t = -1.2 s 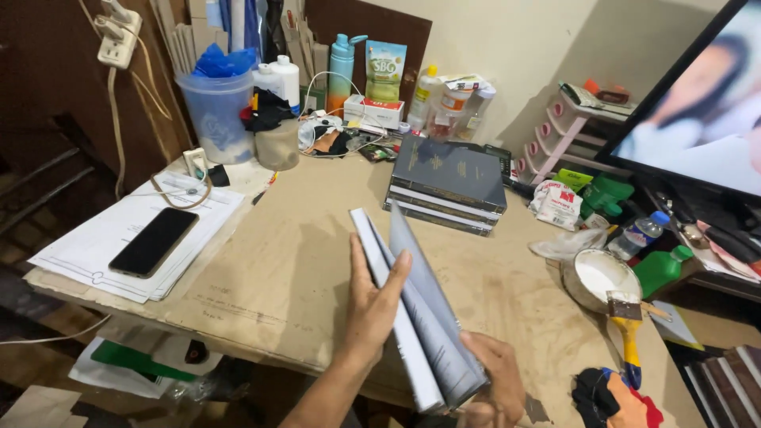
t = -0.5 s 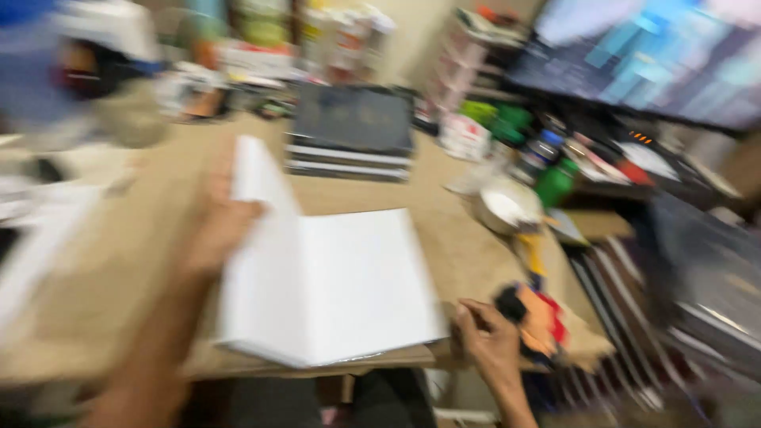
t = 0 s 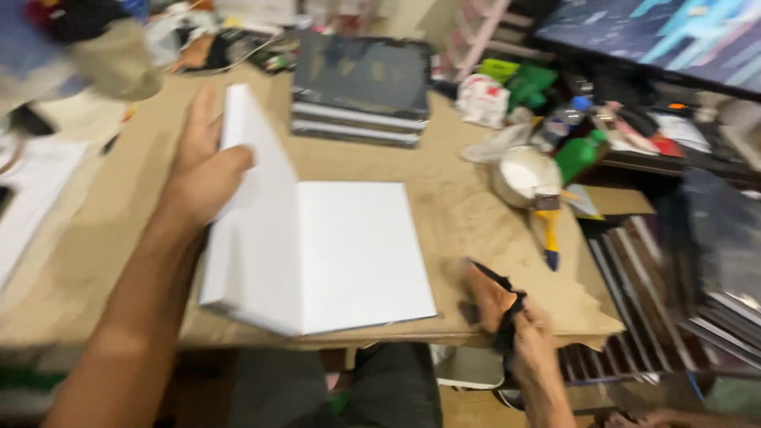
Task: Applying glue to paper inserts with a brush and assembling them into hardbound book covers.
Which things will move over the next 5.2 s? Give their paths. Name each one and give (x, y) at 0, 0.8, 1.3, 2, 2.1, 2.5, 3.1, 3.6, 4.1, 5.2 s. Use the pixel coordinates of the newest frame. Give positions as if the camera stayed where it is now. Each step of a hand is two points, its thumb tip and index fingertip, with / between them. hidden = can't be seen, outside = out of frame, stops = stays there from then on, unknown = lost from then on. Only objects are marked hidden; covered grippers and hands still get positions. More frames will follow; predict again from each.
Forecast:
dark blue hardbound book: (303, 244) (308, 243) (308, 241) (303, 241) (310, 236) (292, 230) (310, 237) (310, 234) (308, 217) (307, 226)
multicolored cloth rag: (495, 303) (500, 320) (510, 274) (379, 260) (312, 275) (302, 162) (351, 285) (275, 274) (296, 230) (352, 208)
left hand: (247, 156)/(211, 88) (250, 162)/(217, 98) (255, 158)/(222, 93) (268, 143)/(226, 85) (272, 145)/(238, 72) (271, 135)/(239, 60) (271, 141)/(245, 68) (268, 138)/(246, 69) (275, 151)/(241, 71) (274, 142)/(250, 70)
right hand: (507, 304)/(498, 297) (496, 301)/(465, 307) (464, 319)/(485, 278) (408, 284)/(402, 257) (346, 314)/(330, 293) (316, 199)/(306, 193) (388, 311)/(379, 293) (315, 311)/(296, 303) (312, 288)/(303, 274) (362, 243)/(348, 234)

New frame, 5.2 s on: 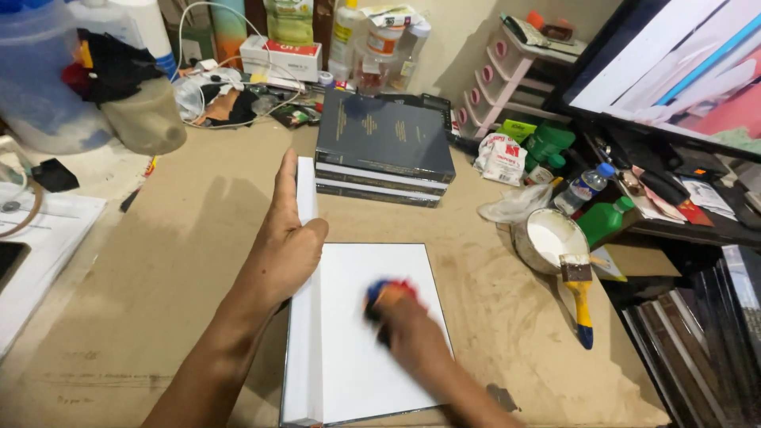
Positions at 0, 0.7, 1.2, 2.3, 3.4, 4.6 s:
dark blue hardbound book: (339, 315) (341, 322) (337, 322) (348, 329) (350, 306) (366, 330)
multicolored cloth rag: (390, 301) (468, 389) (376, 365) (488, 372) (513, 365) (428, 320)
left hand: (311, 227)/(289, 150) (311, 221)/(281, 146) (306, 221)/(282, 150) (313, 230)/(286, 156) (299, 263)/(287, 227) (329, 354)/(352, 291)
right hand: (384, 315)/(370, 303) (470, 412)/(457, 394) (387, 391)/(371, 373) (507, 361)/(486, 357) (538, 357)/(533, 373) (430, 320)/(431, 305)

